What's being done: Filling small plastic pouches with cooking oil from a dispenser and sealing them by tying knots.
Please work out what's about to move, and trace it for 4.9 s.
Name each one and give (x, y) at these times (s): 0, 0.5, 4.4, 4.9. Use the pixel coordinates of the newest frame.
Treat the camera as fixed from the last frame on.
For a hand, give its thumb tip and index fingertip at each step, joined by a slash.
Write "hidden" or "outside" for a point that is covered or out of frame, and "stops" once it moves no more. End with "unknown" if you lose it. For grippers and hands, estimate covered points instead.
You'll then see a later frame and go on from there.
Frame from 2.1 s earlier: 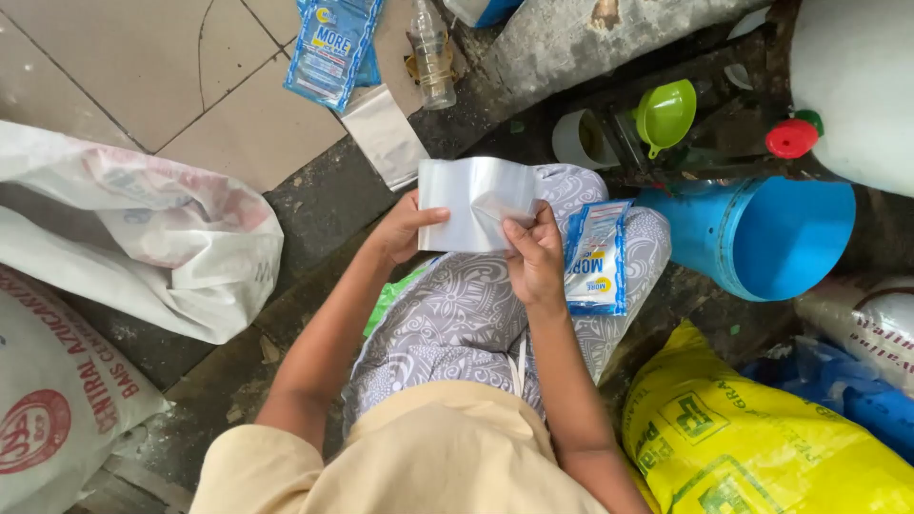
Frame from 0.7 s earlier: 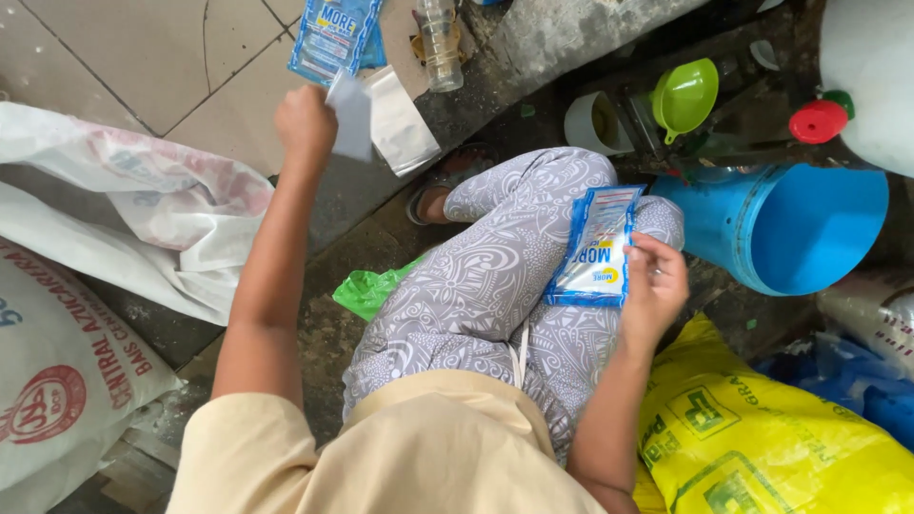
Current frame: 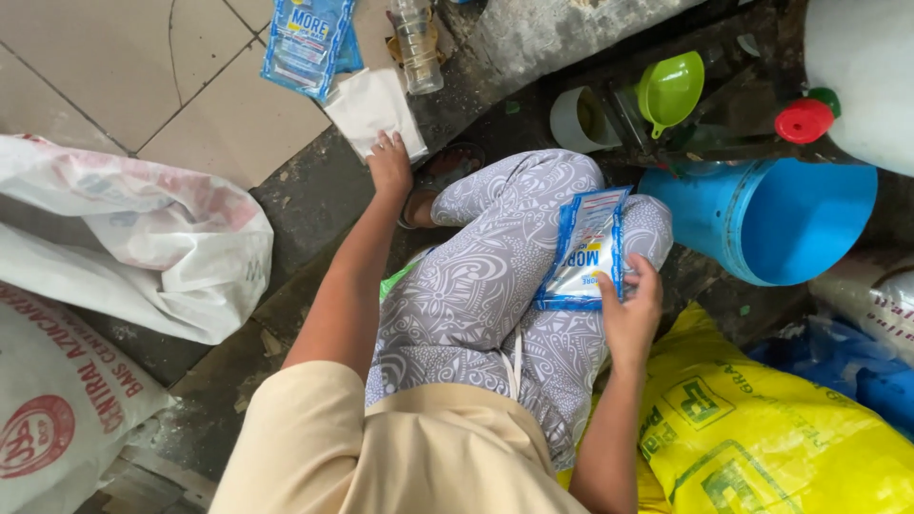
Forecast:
blue MORE bag packet: (586, 251) (520, 218) outside outside
left hand: (400, 161)/(394, 132) (463, 218)/(475, 191) unknown
right hand: (599, 275)/(633, 257) (508, 259)/(541, 224) unknown

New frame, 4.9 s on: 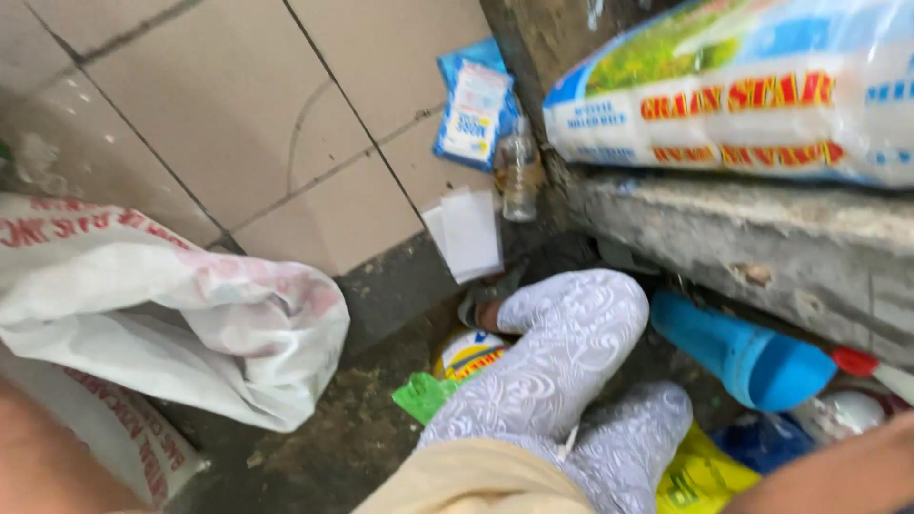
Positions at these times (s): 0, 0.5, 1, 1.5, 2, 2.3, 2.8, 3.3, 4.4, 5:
clear bottle with dark band: (520, 171) (528, 172) (665, 380) outside outside (823, 493) (835, 354) (837, 351) (828, 352) (864, 375)
red dispenser tap knob: (853, 360) (853, 360) (853, 360) (853, 360) (853, 360) (853, 360) (860, 331) (825, 307) (814, 301) (815, 299)

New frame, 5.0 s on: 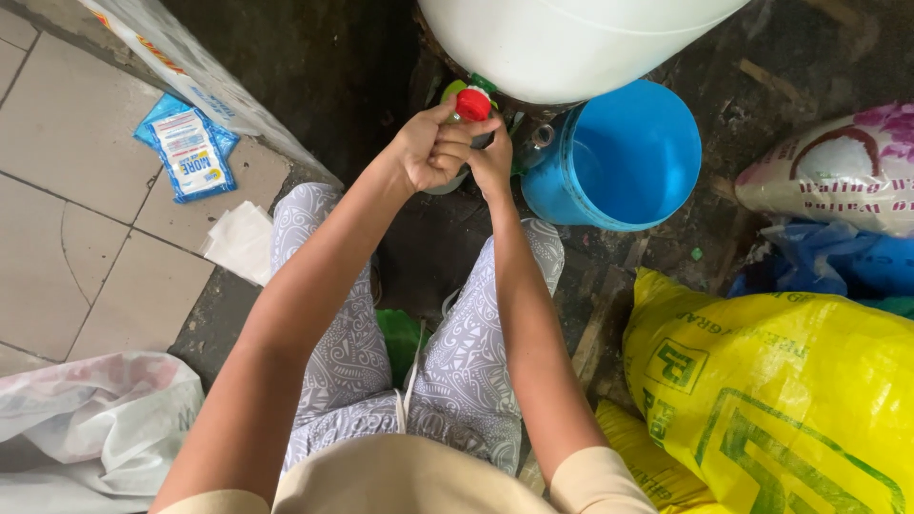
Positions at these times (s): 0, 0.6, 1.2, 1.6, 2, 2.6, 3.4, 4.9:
clear bottle with dark band: (477, 134) (475, 131) (478, 131) (475, 130) (482, 129) (474, 130) (325, 198) (264, 205)
left hand: (454, 95)/(497, 123) (484, 106)/(452, 124) (459, 86)/(489, 124) (480, 95)/(456, 121) (481, 111)/(460, 96) (488, 91)/(447, 124) (245, 249)/(229, 244) (247, 251)/(237, 254)
right hand: (455, 135)/(470, 107) (448, 138)/(476, 101) (455, 137)/(472, 104) (450, 140)/(474, 102) (452, 135)/(475, 99) (446, 137)/(478, 101) (327, 217)/(340, 170) (464, 223)/(467, 211)

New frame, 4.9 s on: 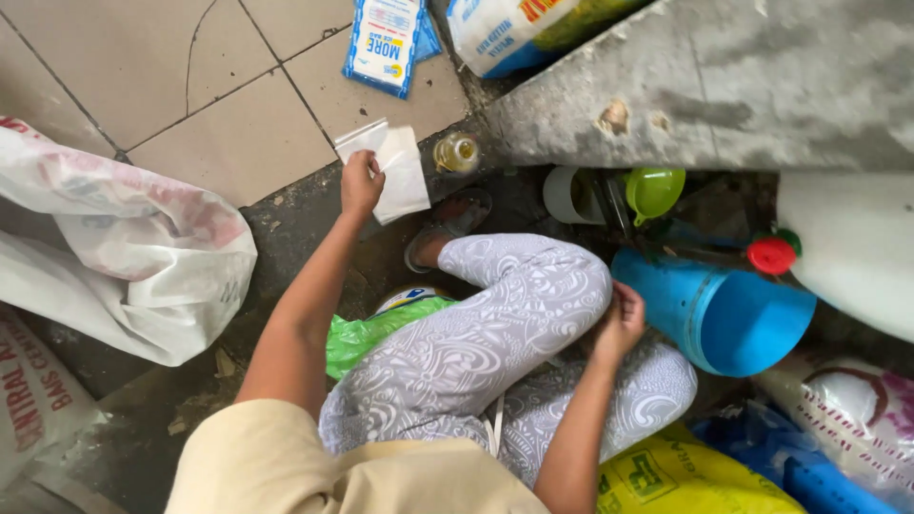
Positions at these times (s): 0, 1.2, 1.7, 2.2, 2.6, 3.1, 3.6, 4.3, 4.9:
clear bottle with dark band: (457, 154) (457, 154) (457, 154) (457, 154) (457, 154) (444, 141) (451, 141) (548, 236) (903, 433)
single clear plastic pouch: (364, 146) (428, 296) (428, 278) (418, 247) (395, 211) (376, 209) (375, 191) (441, 190) (662, 292)
left hand: (381, 169)/(373, 167) (445, 311)/(437, 271) (423, 276)/(405, 252) (404, 255)/(378, 219) (405, 240)/(415, 232) (368, 210)/(374, 197) (365, 194)/(369, 188) (438, 218)/(445, 168) (646, 317)/(670, 270)
right hand: (607, 292)/(620, 287) (456, 307)/(483, 264) (451, 291)/(466, 284) (444, 265)/(444, 245) (426, 232)/(413, 216) (420, 159)/(477, 120) (423, 147)/(465, 123) (527, 227)/(582, 192) (777, 340)/(772, 319)

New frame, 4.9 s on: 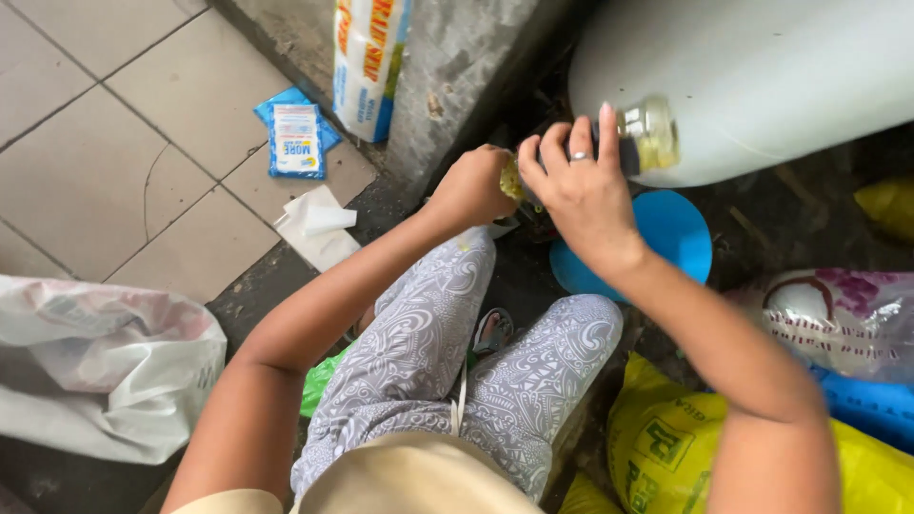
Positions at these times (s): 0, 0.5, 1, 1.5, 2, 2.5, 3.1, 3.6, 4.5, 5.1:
clear bottle with dark band: (600, 146) (736, 100) (750, 107) (773, 124) (744, 140) (573, 225) (483, 240) (368, 201) (378, 188) (378, 188)
single clear plastic pouch: (510, 186) (555, 195) (556, 193) (573, 200) (567, 201) (540, 206) (451, 267) (397, 309) (519, 298) (522, 314)
left hand: (506, 206)/(510, 172) (595, 178)/(602, 129) (603, 168)/(616, 122) (610, 175)/(625, 134) (608, 175)/(617, 133) (536, 209)/(549, 175) (447, 280)/(452, 251) (401, 329)/(404, 294) (505, 296)/(527, 283) (515, 297)/(519, 282)
right hand: (553, 156)/(538, 141) (688, 117)/(651, 103) (706, 122)/(676, 99) (726, 124)/(687, 111) (717, 124)/(696, 121) (530, 238)/(579, 209) (460, 251)/(495, 236) (360, 220)/(375, 181) (537, 305)/(540, 309) (559, 316)/(562, 326)

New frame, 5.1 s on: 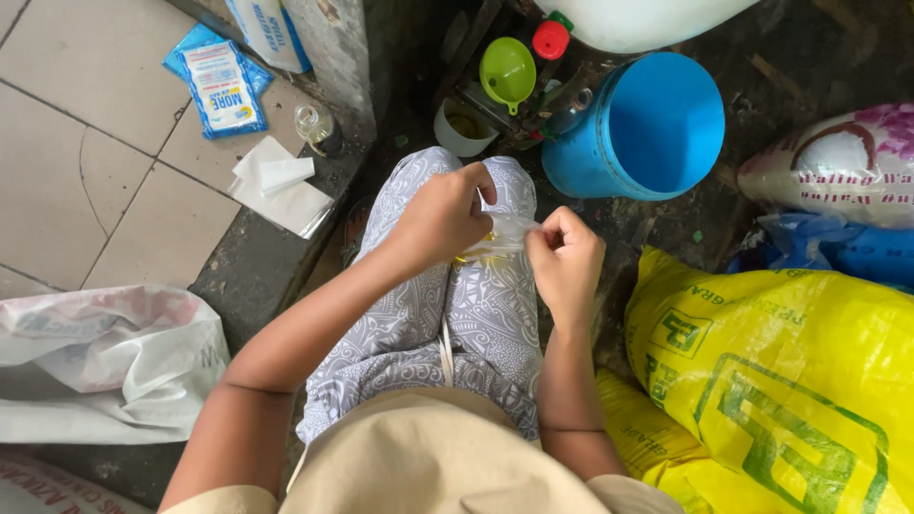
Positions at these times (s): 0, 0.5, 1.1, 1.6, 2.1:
single clear plastic pouch: (494, 241) (499, 243) (496, 228) (488, 212) (497, 177)
left hand: (484, 223)/(485, 204) (499, 224)/(514, 215) (498, 199)/(504, 194) (543, 179)/(533, 169) (497, 215)/(558, 95)
right hand: (535, 236)/(539, 246) (531, 223)/(534, 212) (516, 251)/(565, 195) (548, 173)/(554, 139) (581, 55)/(557, 112)

